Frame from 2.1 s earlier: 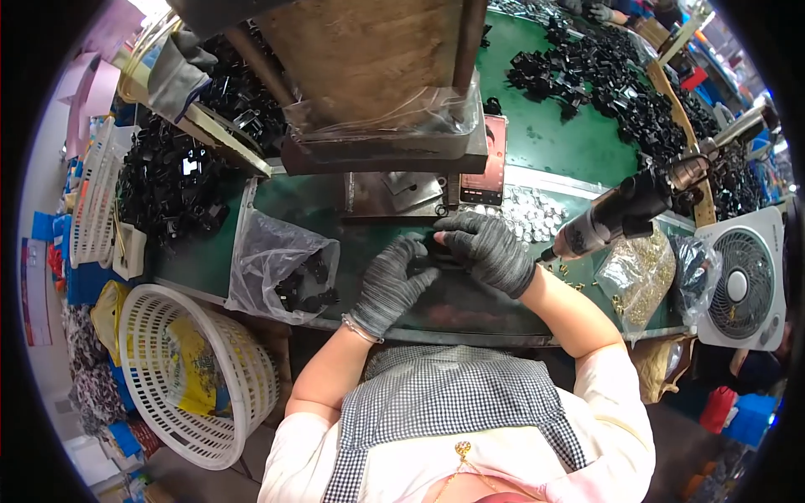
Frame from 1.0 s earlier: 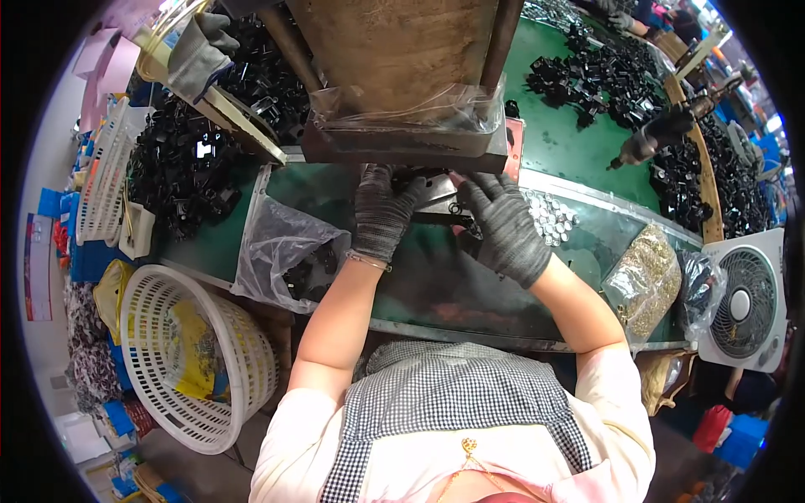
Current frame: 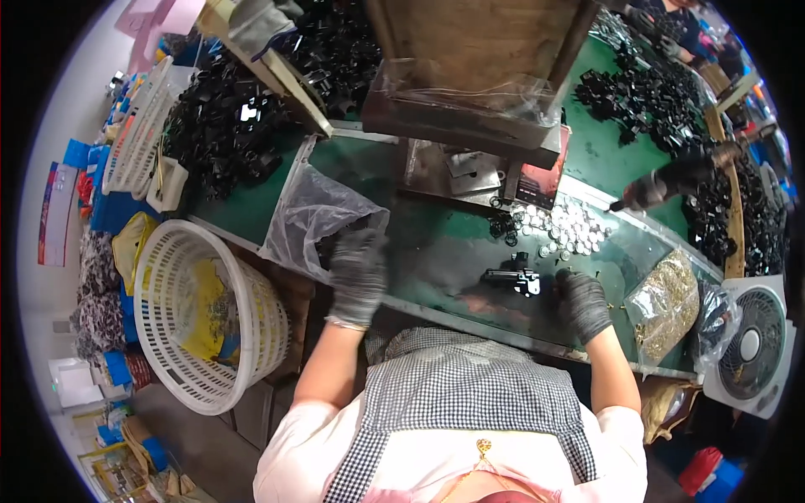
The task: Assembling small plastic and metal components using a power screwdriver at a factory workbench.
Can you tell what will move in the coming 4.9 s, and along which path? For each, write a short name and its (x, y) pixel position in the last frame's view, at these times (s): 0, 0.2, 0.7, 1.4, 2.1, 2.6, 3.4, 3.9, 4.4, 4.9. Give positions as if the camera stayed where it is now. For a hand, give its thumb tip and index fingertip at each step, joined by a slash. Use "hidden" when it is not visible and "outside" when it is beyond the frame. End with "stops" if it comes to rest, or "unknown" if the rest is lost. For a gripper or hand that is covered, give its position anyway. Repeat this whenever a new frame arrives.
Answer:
black power screwdriver: (679, 176) (679, 176) (679, 176) (679, 176) (647, 182) (655, 203) (651, 203) (640, 207) (656, 219) (704, 154)
black plastic latch housing: (516, 275) (516, 275) (513, 275) (516, 288) (512, 282) (512, 284) (546, 277) (551, 279) (558, 270) hidden
small brass screw: hidden hidden hidden (528, 281) (527, 274) (528, 276) (564, 270) hidden hidden hidden
left hand: (382, 251)/(385, 238) (377, 243)/(382, 232) (507, 263)/(507, 252) (522, 289)/(520, 274) (523, 284)/(523, 266) (522, 285)/(524, 266) (555, 273)/(563, 258) (559, 275)/(567, 260) (553, 265)/(563, 242) (253, 178)/(252, 157)
right hand: (562, 291)/(559, 282) (555, 292)/(553, 282) (545, 275)/(545, 270) (570, 280)/(579, 268) (643, 179)/(709, 170) (627, 223)/(631, 183) (609, 225)/(614, 201) (588, 226)/(594, 212) (618, 229)/(610, 200) (616, 236)/(626, 220)

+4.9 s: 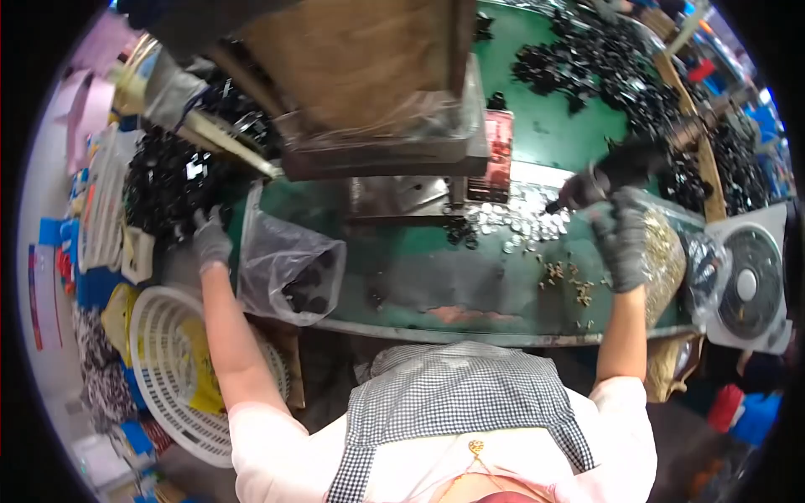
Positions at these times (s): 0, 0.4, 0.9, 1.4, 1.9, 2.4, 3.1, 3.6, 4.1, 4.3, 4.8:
black plastic latch housing: hidden (344, 256) (443, 261) (450, 257) (418, 193) (401, 186) (502, 288) (498, 287) (505, 286) stops
left hand: (221, 223)/(217, 203) (362, 270)/(347, 239) (434, 284)/(428, 260) (435, 275)/(431, 254) (424, 218)/(411, 196) (412, 184)/(392, 173) (482, 304)/(486, 284) (475, 287)/(474, 267) (494, 295)/(499, 283) stops
right hand: (589, 216)/(597, 198) (505, 260)/(500, 253) (472, 249)/(473, 240) (456, 256)/(453, 244) (441, 241)/(425, 194) (514, 256)/(514, 221) (546, 271)/(539, 258) (532, 277)/(531, 267) (515, 307)/(511, 284) (518, 307)/(511, 288) (513, 310)/(511, 291)

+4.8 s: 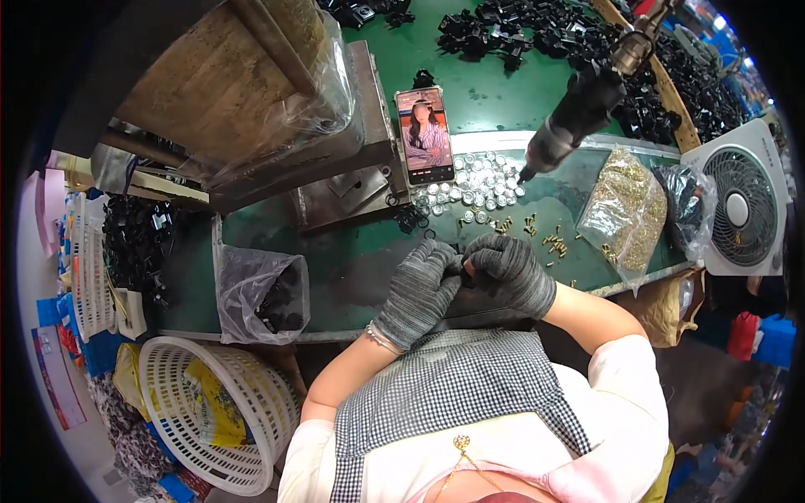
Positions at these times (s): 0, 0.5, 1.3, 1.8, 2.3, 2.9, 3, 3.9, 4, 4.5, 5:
black power screwdriver: (582, 108) (556, 102) (524, 158) (591, 163) (551, 87) stops
black plastic latch housing: (463, 269) (472, 269) (485, 255) (478, 242) hidden hidden hidden hidden hidden hidden hidden
bunch of black plastic parts: hidden hidden hidden hidden (238, 63) (288, 34) (287, 48) hidden hidden hidden (243, 204)
left hand: (456, 279)/(456, 265) (466, 273)/(465, 257) (476, 254)/(481, 237) (412, 214)/(405, 193) (272, 88)/(266, 79) (338, 41)/(322, 26) (327, 59)/(304, 48) (276, 86)/(274, 77) (294, 100)/(293, 89) (250, 177)/(248, 163) (247, 110)/(239, 105)
right hand: (479, 287)/(470, 268) (518, 133)/(525, 86) (477, 197)/(488, 170) (484, 262)/(474, 224) (574, 178)/(573, 150) (563, 212)/(564, 194) (556, 209)/(557, 191) (507, 288)/(509, 276) (503, 287)/(504, 276) (496, 307)/(498, 298) (498, 296)/(502, 287)

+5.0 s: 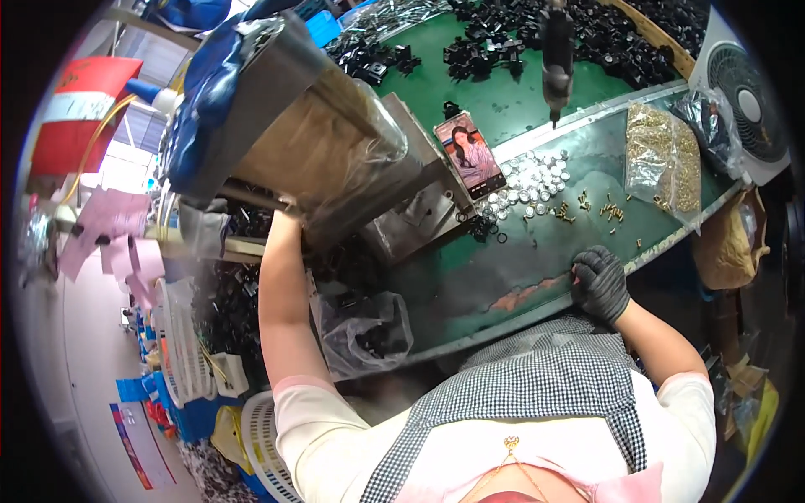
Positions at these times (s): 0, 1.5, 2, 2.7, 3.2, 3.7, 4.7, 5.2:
black plastic latch housing: hidden (370, 280) (496, 285) (492, 261) (457, 265) (423, 212) (526, 245) (524, 262)
left hand: (312, 178)/(302, 176) (381, 283)/(374, 267) (499, 306)/(484, 291) (496, 285)/(478, 274) (470, 265)/(455, 253) (432, 221)/(413, 216) (528, 259)/(530, 239) (405, 339)/(389, 337)
right hand: (579, 280)/(579, 268) (543, 188)/(545, 184) (504, 227)/(505, 225) (502, 249)/(492, 241) (483, 270)/(445, 240) (467, 248)/(431, 196) (577, 222)/(562, 215) (581, 229)/(569, 221)

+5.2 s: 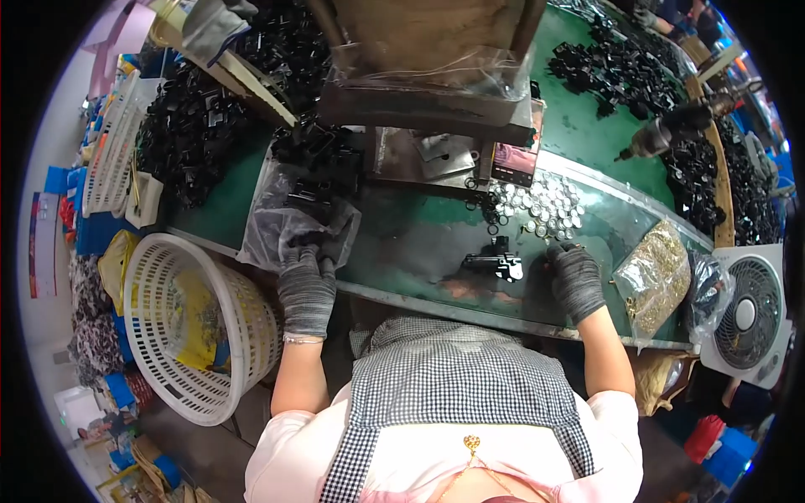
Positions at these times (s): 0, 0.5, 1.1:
left hand: (334, 258)/(319, 246) (376, 244)/(355, 226) (415, 231)/(401, 212)

